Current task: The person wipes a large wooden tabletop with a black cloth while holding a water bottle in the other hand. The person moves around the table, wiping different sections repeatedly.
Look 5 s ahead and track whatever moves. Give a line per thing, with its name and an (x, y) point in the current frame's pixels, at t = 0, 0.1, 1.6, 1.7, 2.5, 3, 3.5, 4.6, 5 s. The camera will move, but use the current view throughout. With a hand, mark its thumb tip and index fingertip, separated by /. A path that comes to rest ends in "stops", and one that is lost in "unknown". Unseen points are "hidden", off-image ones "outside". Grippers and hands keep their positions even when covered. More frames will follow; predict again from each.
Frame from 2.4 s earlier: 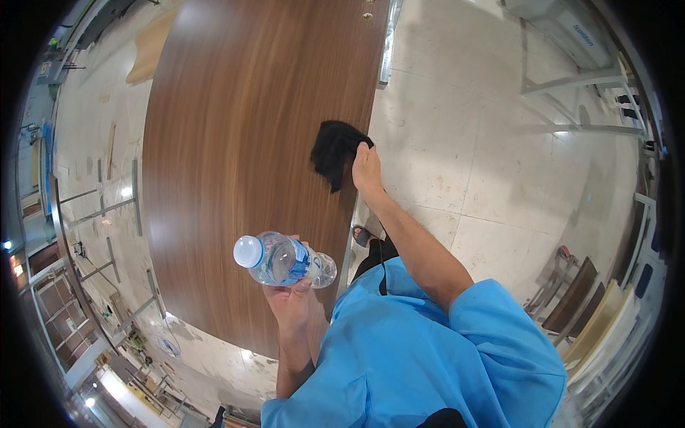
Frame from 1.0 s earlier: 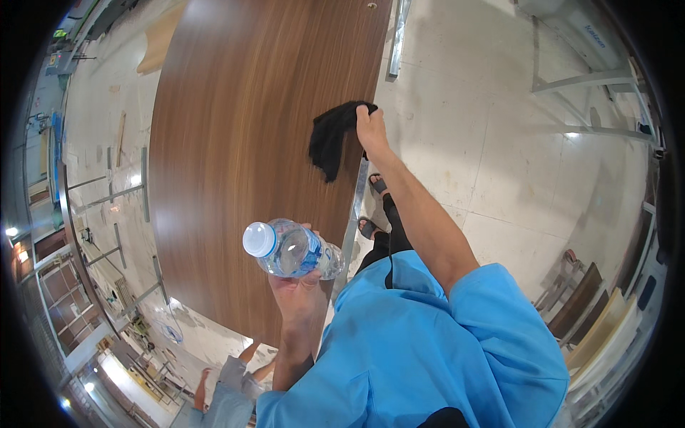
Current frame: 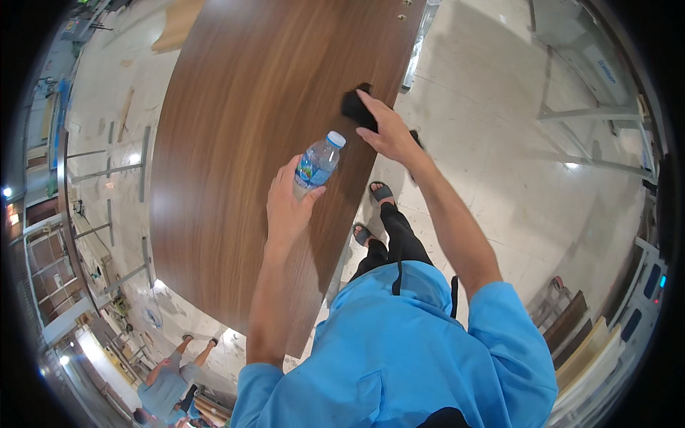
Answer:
clear plastic water bottle: (316, 168) (314, 164) (308, 176) (312, 174) (336, 153) (342, 153) (330, 195) (326, 210) (327, 210)
black cloth: (364, 109) (367, 108) (343, 81) (346, 78) (412, 52) (393, 81) (402, 94) (403, 99) (401, 105)
left hand: (322, 192)/(298, 161) (320, 188)/(296, 157) (314, 196)/(290, 167) (317, 197)/(295, 166) (344, 165)/(333, 134) (349, 168)/(334, 137) (345, 217)/(317, 189) (347, 231)/(313, 195) (349, 235)/(312, 197)
right hand: (375, 125)/(370, 101) (365, 126)/(356, 102) (361, 93)/(355, 65) (366, 79)/(363, 59) (422, 44)/(417, 39) (396, 98)/(401, 87) (395, 107)/(399, 109) stops

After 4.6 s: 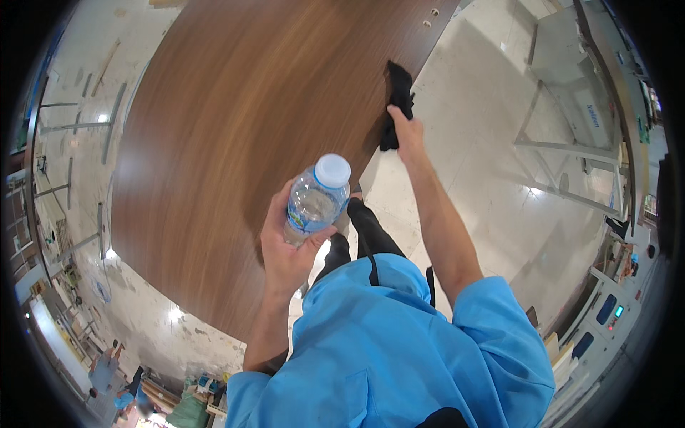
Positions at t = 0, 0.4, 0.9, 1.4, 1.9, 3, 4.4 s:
clear plastic water bottle: (316, 201) (317, 202) (314, 204) (323, 200) (330, 201) (303, 218) (248, 240)
black cloth: (397, 102) (393, 107) (397, 106) (396, 104) (395, 102) (382, 80) (260, 215)
left hand: (337, 227)/(302, 183) (338, 231)/(302, 186) (337, 233)/(299, 188) (344, 229)/(310, 183) (349, 229)/(314, 181) (328, 244)/(285, 203) (279, 244)/(237, 229)
right hand: (388, 111)/(386, 112) (388, 109)/(387, 111) (392, 110)/(397, 107) (391, 110)/(393, 112) (389, 110)/(389, 110) (384, 114)/(386, 104) (255, 225)/(242, 216)

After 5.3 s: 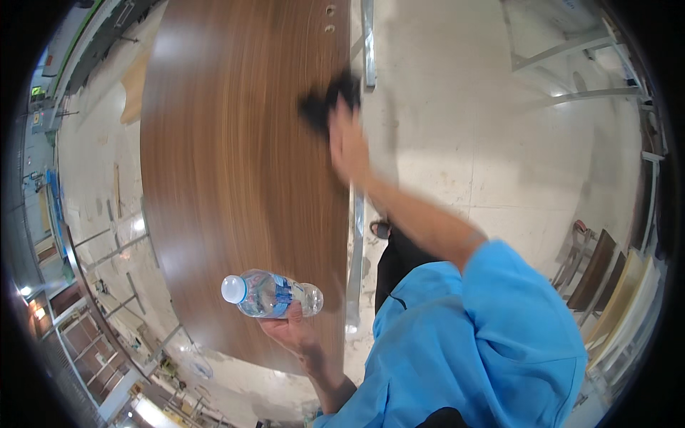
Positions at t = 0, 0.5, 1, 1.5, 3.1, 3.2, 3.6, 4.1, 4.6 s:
clear plastic water bottle: (274, 295) (262, 247) (256, 146) (268, 122) (263, 155) (261, 158) (259, 154) (258, 137) (269, 181)
black cloth: (330, 103) outside (350, 33) (337, 69) (341, 65) (343, 51) (336, 24) outside (309, 128)
left hand: (293, 300)/(263, 287) (283, 246)/(249, 240) (292, 140)/(244, 149) (304, 122)/(258, 121) (305, 151)/(252, 146) (302, 157)/(250, 151) (287, 148)/(246, 152) (288, 119)/(259, 138) (284, 145)/(261, 196)
right hand: (333, 134)/(332, 113) outside (346, 45)/(358, 29) (353, 61)/(353, 70) (346, 73)/(354, 66) (342, 34)/(354, 29) (334, 19)/(332, 3) outside (318, 114)/(321, 112)

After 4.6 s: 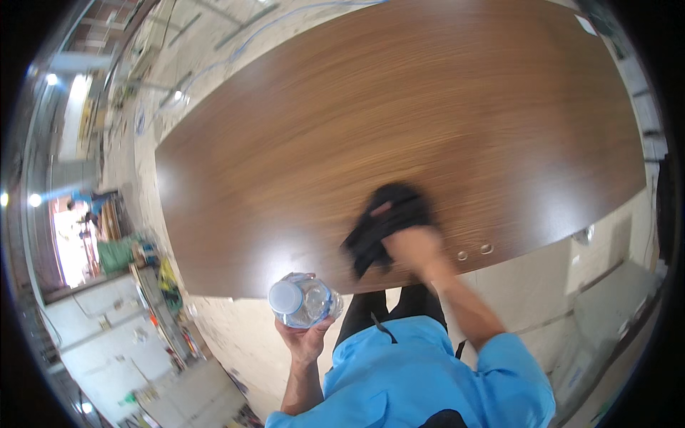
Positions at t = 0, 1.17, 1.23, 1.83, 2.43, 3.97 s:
clear plastic water bottle: (306, 301) (282, 293) (281, 292) (501, 266) (579, 247) (507, 226)
black cloth: (387, 223) (353, 228) (374, 232) (507, 220) (524, 220) (550, 193)
left hand: (334, 320)/(295, 280) (299, 316)/(278, 279) (301, 311)/(280, 272) (513, 302)/(484, 239) (577, 283)/(573, 210) (515, 247)/(501, 206)
right hand: (402, 231)/(405, 230) (355, 213)/(358, 202) (366, 243)/(368, 235) (492, 240)/(508, 219) (535, 211)/(516, 208) (547, 195)/(559, 170)

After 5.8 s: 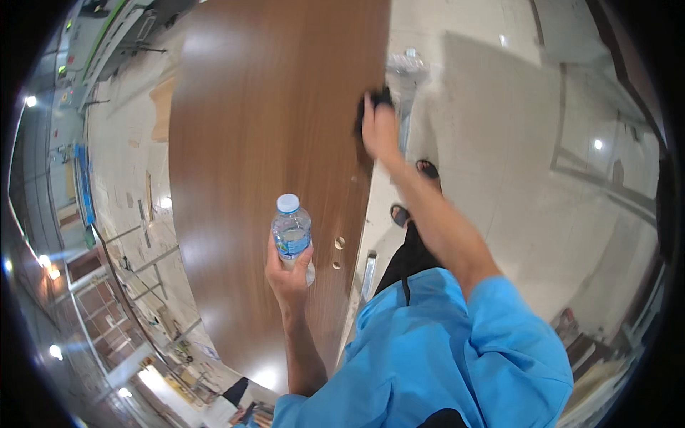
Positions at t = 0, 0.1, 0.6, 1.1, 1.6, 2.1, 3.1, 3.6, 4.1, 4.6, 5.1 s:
clear plastic water bottle: (292, 238) (295, 235) (287, 229) (286, 239) (302, 248) (303, 249) (331, 52) (320, 15) outside outside outside
black cloth: (372, 110) (373, 90) (356, 189) (351, 217) (353, 213) (385, 56) outside outside outside outside outside
left hand: (311, 247)/(287, 223) (312, 247)/(289, 225) (309, 243)/(281, 218) (307, 253)/(285, 230) (326, 261)/(294, 234) (332, 257)/(292, 236) (367, 48)/(319, 51) (351, 13)/(308, 17) outside outside outside
right hand: (363, 111)/(366, 119) (364, 112)/(370, 115) (349, 168)/(355, 166) (346, 189)/(366, 178) (349, 187)/(367, 179) (371, 67)/(396, 40) outside outside outside outside outside

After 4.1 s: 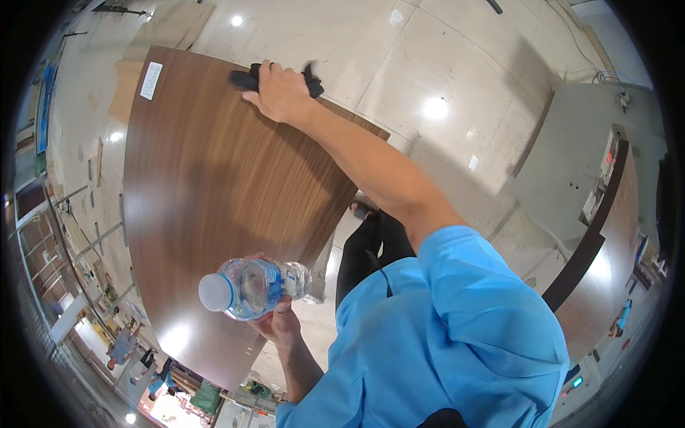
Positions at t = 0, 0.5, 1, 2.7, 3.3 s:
clear plastic water bottle: (257, 287) (265, 250) (333, 255) (308, 185) (310, 181)
black cloth: (276, 79) (278, 83) (214, 89) (235, 84) (277, 91)
left hand: (291, 300)/(239, 267) (294, 253)/(259, 239) (357, 237)/(320, 253) (342, 156)/(291, 189) (340, 147)/(292, 181)
right hand: (265, 100)/(283, 73) (252, 95)/(262, 72) (231, 113)/(225, 108) (236, 69)/(248, 63) (268, 72)/(273, 63)

